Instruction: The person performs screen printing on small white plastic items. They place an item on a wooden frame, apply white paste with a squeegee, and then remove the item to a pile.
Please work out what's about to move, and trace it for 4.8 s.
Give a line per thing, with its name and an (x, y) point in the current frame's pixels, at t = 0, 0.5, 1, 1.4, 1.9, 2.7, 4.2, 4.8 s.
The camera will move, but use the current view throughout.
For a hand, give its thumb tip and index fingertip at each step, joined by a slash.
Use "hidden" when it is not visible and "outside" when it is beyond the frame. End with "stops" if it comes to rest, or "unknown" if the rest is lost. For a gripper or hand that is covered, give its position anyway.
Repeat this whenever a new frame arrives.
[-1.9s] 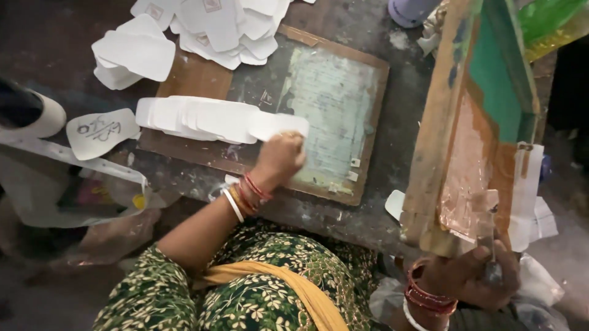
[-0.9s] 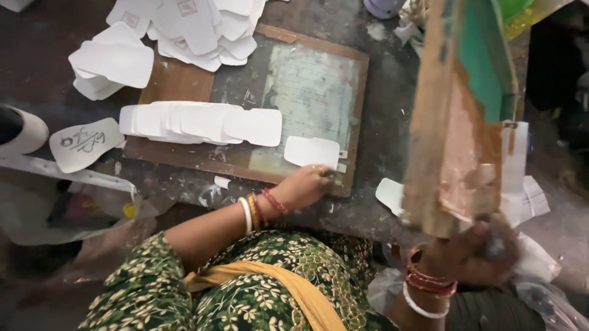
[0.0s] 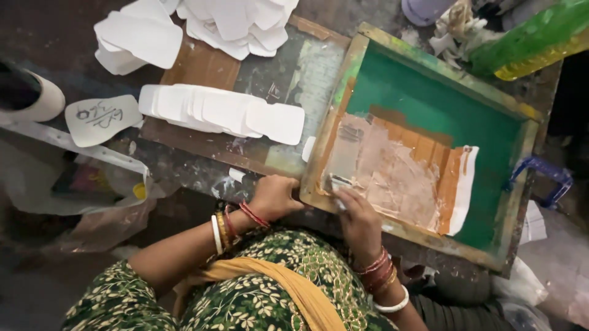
wooden screen printing frame with green mesh: (423, 149) (480, 134) (499, 133) (512, 134) (492, 130) (426, 146) (515, 145) (521, 149)
small squeegee: (341, 188) (455, 217) (502, 226) (518, 228) (483, 214) (342, 180) (527, 245) (527, 237)
white plastic piece: (308, 148) (338, 160) (241, 31) stops
white plastic piece: (275, 120) (275, 120) (297, 133) (336, 146) (329, 158) (269, 2) stops
white plastic piece: hidden hidden (239, 115) (239, 115) (239, 115) (239, 115) (294, 147) (334, 155)
left hand: (307, 208)/(292, 197) (326, 144)/(325, 135) (313, 163)/(317, 156) (350, 180)/(356, 173) (346, 201)/(350, 194) (306, 204)/(291, 193) (309, 177)/(311, 170) (347, 184)/(355, 179)
right hand: (343, 211)/(337, 192) (455, 236)/(465, 234) (501, 259)/(512, 254) (519, 261)/(531, 259) (494, 244)/(505, 239) (342, 199)/(334, 181) (533, 276)/(547, 275) (535, 269)/(540, 268)

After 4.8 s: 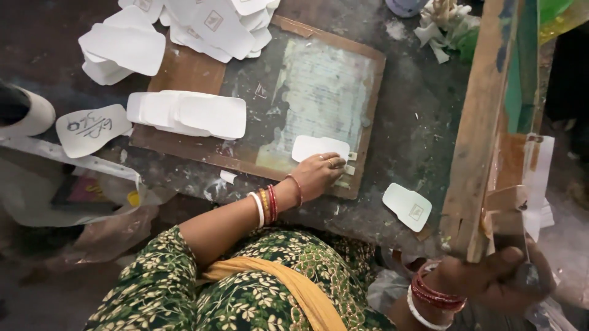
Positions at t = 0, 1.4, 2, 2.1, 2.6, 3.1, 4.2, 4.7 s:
wooden screen printing frame with green mesh: (497, 129) (430, 124) (481, 107) (481, 109) (490, 120) (503, 131) (396, 142) (459, 122)
small squeegee: (508, 217) (405, 203) (490, 222) (491, 223) (493, 225) (505, 227) (319, 182) (458, 217)
white plastic piece: (320, 149) (312, 165) (262, 35) (229, 1) hidden hidden hidden hidden
white plastic piece: (214, 115) (214, 115) (214, 115) (215, 117) (284, 146) (319, 148) (284, 150) (316, 166)
left hand: (334, 178)/(343, 171) (324, 236)/(339, 205) (237, 74)/(228, 74) (241, 117)/(222, 99) (304, 177)/(309, 166) (331, 179)/(341, 172) (289, 208)/(273, 198) (306, 155)/(297, 143)
right hand: (516, 249)/(523, 247) (386, 224)/(394, 218) (490, 258)/(508, 248) (489, 254)/(504, 243) (501, 243)/(491, 229) (516, 262)/(528, 260) (317, 204)/(311, 186) (463, 247)/(475, 245)

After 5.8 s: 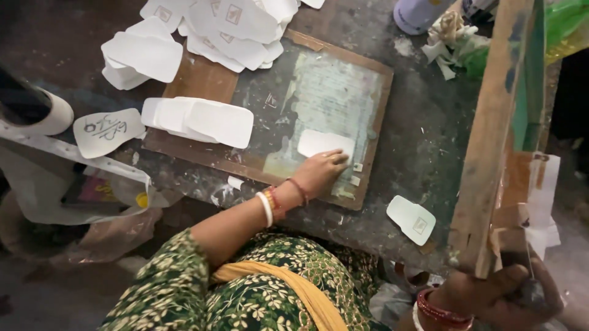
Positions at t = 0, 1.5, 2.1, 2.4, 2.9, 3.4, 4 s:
wooden screen printing frame with green mesh: (504, 143) (416, 151) (483, 125) (495, 133) (505, 131) (515, 137) (424, 150)
small squeegee: (514, 237) (336, 192) (469, 222) (490, 225) (505, 230) (514, 228) (358, 192)
white plastic piece: (326, 145) (307, 154) (342, 164) hidden hidden hidden hidden
white plastic piece: (221, 122) (221, 122) (221, 122) (234, 124) (299, 153) (334, 154) (311, 153)
left hand: (336, 174)/(346, 165) (308, 211)/(296, 198) (326, 147)/(325, 140) (247, 121)/(234, 100) (310, 182)/(321, 170) (342, 185)/(355, 174) (318, 210)/(297, 203)
right hand: (522, 269)/(535, 264) (339, 215)/(333, 199) (465, 238)/(477, 241) (494, 258)/(503, 254) (513, 260)/(522, 261) (523, 264)/(535, 260) (360, 190)/(363, 186)

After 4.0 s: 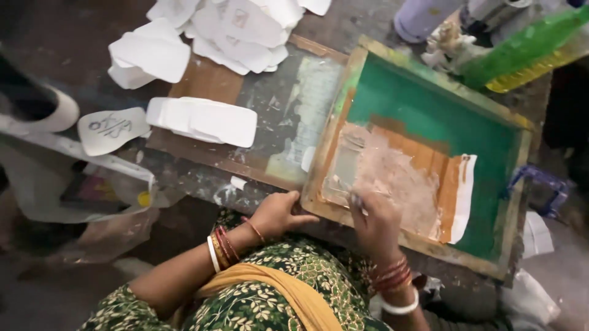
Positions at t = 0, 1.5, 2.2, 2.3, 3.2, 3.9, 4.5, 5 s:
wooden screen printing frame with green mesh: (420, 156) (476, 137) (492, 138) (495, 142) (498, 139) (413, 153) (411, 153) (442, 141)
small squeegee: (354, 198) (479, 231) (498, 233) (501, 236) (498, 228) (359, 197) (336, 188) (420, 215)
fanned stack of blank white pieces: (201, 120) (195, 127) (217, 124) stops
white plastic piece: (224, 123) (224, 123) (263, 128) (264, 125) (327, 160) (302, 157) (302, 157) (331, 173)
left hand: (315, 215)/(294, 208) (211, 94)/(188, 76) (286, 155)/(282, 140) (287, 147)/(285, 139) (339, 192)/(347, 188) (307, 215)/(287, 203) (304, 213)/(287, 202) (321, 166)/(316, 148)
right hand: (356, 196)/(360, 191) (473, 259)/(486, 257) (499, 266)/(508, 261) (506, 269)/(518, 264) (504, 267)/(514, 260) (351, 195)/(362, 195) (337, 205)/(330, 193) (424, 235)/(434, 233)

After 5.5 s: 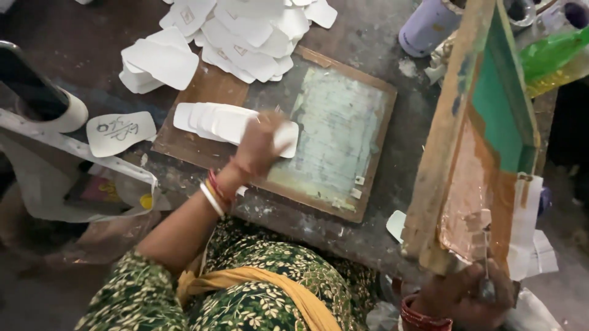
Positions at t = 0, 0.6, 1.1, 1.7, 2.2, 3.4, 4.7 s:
wooden screen printing frame with green mesh: (477, 147) (483, 152) (501, 156) (463, 149) (416, 171) (472, 155) (494, 156)
small squeegee: (481, 237) (490, 243) (507, 245) (436, 227) (352, 149) (467, 237) (495, 243)
white plastic piece: (278, 137) (269, 137) (337, 158) (326, 160) (326, 160) (341, 194) hidden
white plastic piece: hidden hidden (251, 129) (251, 129) (251, 129) (251, 129) (332, 165)
left hand: (291, 140)/(286, 119) (299, 160)/(297, 151) (343, 190)/(352, 184) (342, 230)/(351, 221) (307, 222)/(289, 210) (334, 174)/(333, 173) (337, 199)/(349, 189)
right hand: (479, 266)/(486, 268) (495, 278)/(510, 276) (514, 277)/(524, 276) (436, 230)/(441, 230) (353, 154)/(352, 147) (468, 261)/(476, 256) (502, 274)/(513, 273)

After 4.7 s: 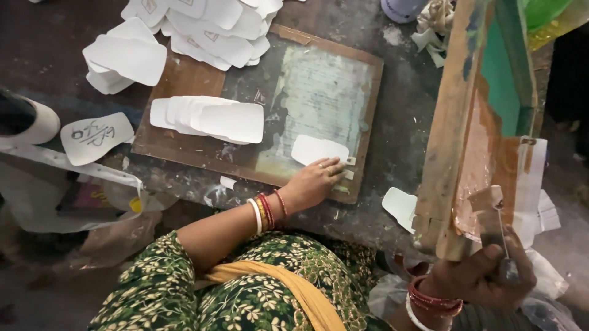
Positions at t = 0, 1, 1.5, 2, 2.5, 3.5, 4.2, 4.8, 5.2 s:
wooden screen printing frame with green mesh: (483, 124) (483, 119) (444, 122) (406, 153) (410, 139) (465, 128) (489, 133) (406, 145) (404, 140)
small squeegee: (489, 215) (488, 201) (424, 200) (333, 138) (351, 192) (464, 215) (501, 226) (342, 182) (327, 181)
white plastic piece: (320, 151) (324, 149) (298, 159) (298, 159) (298, 159) hidden hidden hidden hidden
white plastic piece: (232, 120) (232, 120) (232, 120) (232, 120) (232, 120) (255, 126) (323, 157) (293, 151) (293, 151)
left hand: (330, 184)/(342, 172) (338, 179)/(346, 171) (332, 218)/(337, 211) (299, 212)/(282, 202) (308, 216)/(300, 205) (276, 145)/(276, 144) (336, 189)/(345, 181) (304, 213)/(286, 203) (297, 207)/(280, 201)
right hand: (496, 246)/(510, 244) (497, 233)/(509, 228) (439, 213)/(445, 207) (332, 151)/(332, 143) (347, 204)/(355, 204) (471, 240)/(479, 238) (509, 260)/(521, 256) (345, 183)/(347, 176) (330, 201)/(322, 187)

